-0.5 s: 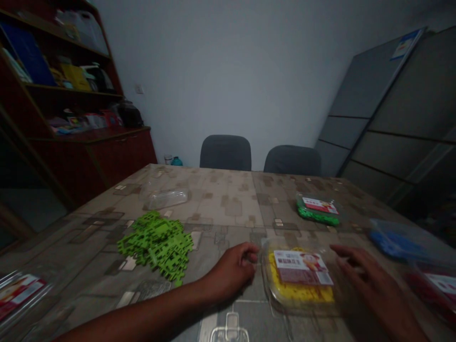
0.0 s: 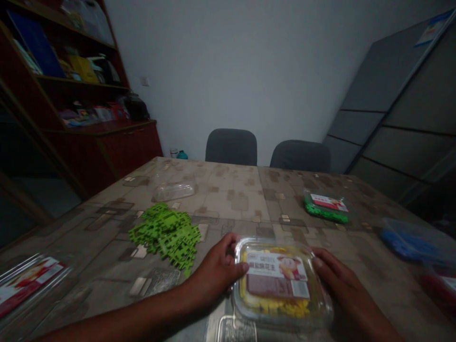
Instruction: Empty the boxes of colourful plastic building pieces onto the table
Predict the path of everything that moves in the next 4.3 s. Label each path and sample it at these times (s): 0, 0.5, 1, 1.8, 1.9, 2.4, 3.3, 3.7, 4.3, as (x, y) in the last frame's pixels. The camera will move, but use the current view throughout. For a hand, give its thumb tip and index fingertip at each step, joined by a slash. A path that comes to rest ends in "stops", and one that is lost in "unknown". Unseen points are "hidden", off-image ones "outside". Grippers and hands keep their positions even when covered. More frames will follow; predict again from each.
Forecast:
clear box of yellow pieces: (276, 290) (224, 311) (224, 305) (226, 310) (226, 309) (226, 307) (227, 308) (227, 313) (228, 314)
clear lid with peanut label: (276, 276) (226, 301) (226, 293) (230, 301) (230, 301) (230, 300) (231, 304) (231, 309) (231, 309)
left hand: (255, 266)/(246, 250) (192, 296)/(195, 267) (198, 282)/(197, 272) (197, 262)/(192, 277) (198, 260)/(192, 275) (204, 265)/(195, 269) (203, 273)/(207, 266) (200, 288)/(196, 276) (206, 285)/(198, 269)
right hand: (312, 255)/(301, 254) (259, 261)/(249, 261) (252, 263)/(247, 262) (244, 252)/(244, 263) (234, 253)/(234, 265) (218, 261)/(223, 264) (218, 264)/(222, 265) (218, 272)/(219, 272) (220, 268)/(221, 270)

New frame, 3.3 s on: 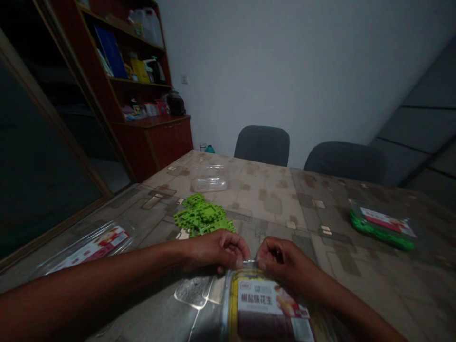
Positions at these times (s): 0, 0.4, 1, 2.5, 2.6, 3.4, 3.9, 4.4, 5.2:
clear box of yellow pieces: (272, 314) (272, 319) (273, 320) (270, 320) (271, 319) (275, 320) (276, 326) (276, 323) (278, 322)
clear lid with peanut label: (274, 311) (274, 316) (273, 316) (274, 318) (275, 318) (278, 320) (276, 325) (277, 321) (278, 321)
left hand: (247, 271)/(248, 264) (244, 285)/(237, 272) (248, 284)/(239, 265) (238, 296)/(232, 277) (240, 292)/(233, 275) (243, 295)/(235, 273) (245, 294)/(236, 275) (249, 283)/(239, 272) (243, 283)/(241, 271)
right hand: (259, 265)/(263, 266) (258, 273)/(259, 273) (261, 269)/(262, 271) (245, 278)/(253, 275) (245, 279)/(254, 275) (247, 286)/(257, 277) (295, 298)/(295, 289) (309, 291)/(305, 288) (312, 299)/(313, 292)

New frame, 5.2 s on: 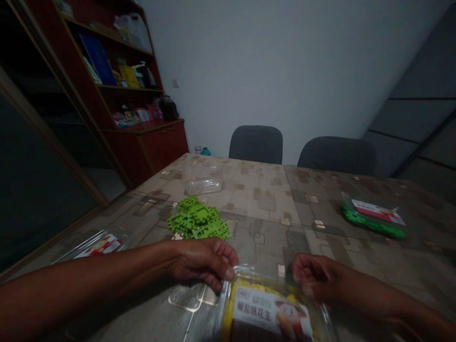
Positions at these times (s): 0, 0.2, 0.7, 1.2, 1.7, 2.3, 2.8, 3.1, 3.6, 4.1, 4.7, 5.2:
clear box of yellow pieces: (269, 319) (269, 317) (273, 314) (274, 314) (274, 309) (283, 312) (282, 316) stops
clear lid with peanut label: (271, 317) (271, 315) (276, 314) (277, 313) (278, 308) (284, 316) (284, 319) (283, 319) (282, 316) (284, 322) (283, 312) (284, 315)
left hand: (235, 283)/(234, 271) (234, 292)/(231, 273) (235, 292)/(232, 274) (240, 292)/(234, 272) (241, 286)/(233, 265) (250, 306)/(239, 281) (237, 308)/(240, 292) (238, 313)/(237, 295) (239, 298)/(238, 292) (242, 302)/(237, 290) (248, 290)/(242, 272) (251, 281)/(243, 267)
right hand: (301, 293)/(304, 286) (286, 285)/(296, 279) (244, 280)/(257, 269) (242, 280)/(254, 269) (244, 269)/(245, 259) (256, 300)/(261, 280) (249, 324)/(257, 286) (252, 320)/(254, 286) (257, 305)/(255, 282) (263, 304)/(262, 289) (263, 280)/(261, 269) (263, 277)/(260, 268)

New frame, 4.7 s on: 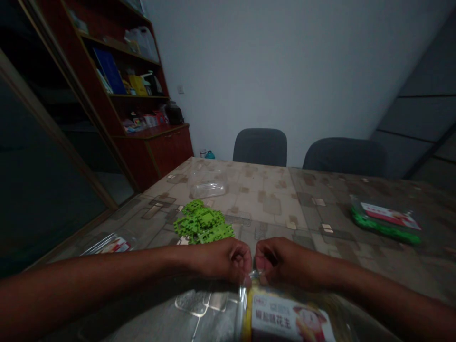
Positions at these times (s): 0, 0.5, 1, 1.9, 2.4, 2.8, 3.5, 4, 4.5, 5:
clear box of yellow pieces: (289, 321) (289, 324) (284, 328) (282, 329) (282, 328) (288, 337) (283, 341) (281, 341) outside (282, 337)
clear lid with peanut label: (291, 320) (292, 323) (286, 326) (284, 328) (285, 327) (288, 332) (283, 337) (281, 339) (281, 339) (282, 332)
left hand: (254, 296)/(248, 277) (257, 286)/(249, 272) (255, 311)/(248, 280) (246, 299)/(246, 278) (253, 290)/(262, 278) (266, 291)/(271, 288) (290, 331)/(282, 294) (289, 327)/(279, 296) (288, 312)/(276, 293) (276, 293)/(273, 278)
right hand: (269, 285)/(267, 274) (270, 282)/(267, 274) (270, 293)/(268, 285) (267, 294)/(268, 290) (288, 299)/(284, 288) (306, 319)/(292, 298) (318, 325)/(310, 300) outside/(324, 318) outside/(336, 323) (315, 311)/(327, 302)

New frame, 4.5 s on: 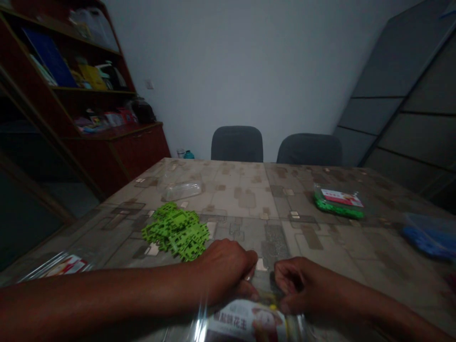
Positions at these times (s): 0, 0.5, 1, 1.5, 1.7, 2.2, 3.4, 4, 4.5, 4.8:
clear box of yellow pieces: (247, 325) (248, 320) (244, 320) (249, 313) (248, 314) (249, 313) (247, 309) (258, 307) (262, 304) (262, 303)
clear lid with peanut label: (247, 322) (248, 316) (244, 315) (250, 311) (249, 311) (250, 311) (247, 306) (260, 304) (264, 302) (264, 301)
left hand: (255, 297)/(245, 281) (245, 281)/(242, 268) (241, 285)/(235, 271) (227, 283)/(235, 273) (217, 280)/(230, 274) (225, 271)/(230, 271) (210, 277)/(224, 271) (225, 273)/(241, 266) (227, 294)/(225, 268) (227, 293)/(223, 268)
right hand: (289, 315)/(293, 296) (278, 290)/(288, 279) (291, 301)/(295, 289) (286, 282)/(292, 274) (285, 283)/(291, 275) (285, 281)/(294, 277) (275, 271)/(287, 270) (256, 272)/(253, 271) (246, 270)/(248, 268) (229, 265)/(237, 265)

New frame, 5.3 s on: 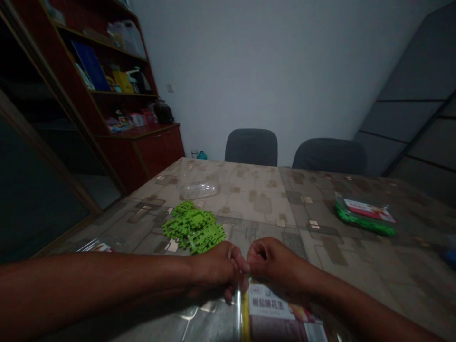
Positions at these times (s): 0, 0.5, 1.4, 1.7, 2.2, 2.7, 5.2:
clear box of yellow pieces: (283, 316) (283, 316) (293, 316) (293, 316) (292, 317) (293, 319) hidden
clear lid with peanut label: (286, 314) (285, 313) (293, 301) (292, 300) (292, 304) (293, 307) (77, 265)
left hand: (250, 290)/(244, 269) (250, 293)/(243, 270) (259, 322)/(275, 323) (266, 322)/(270, 313) (269, 325)/(272, 315) (271, 326)/(277, 316) (49, 297)/(86, 275)
right hand: (247, 269)/(258, 270) (250, 274)/(254, 271) (248, 254)/(266, 256) (247, 254)/(261, 256) (248, 256)/(257, 257) (246, 256)/(253, 262) unknown

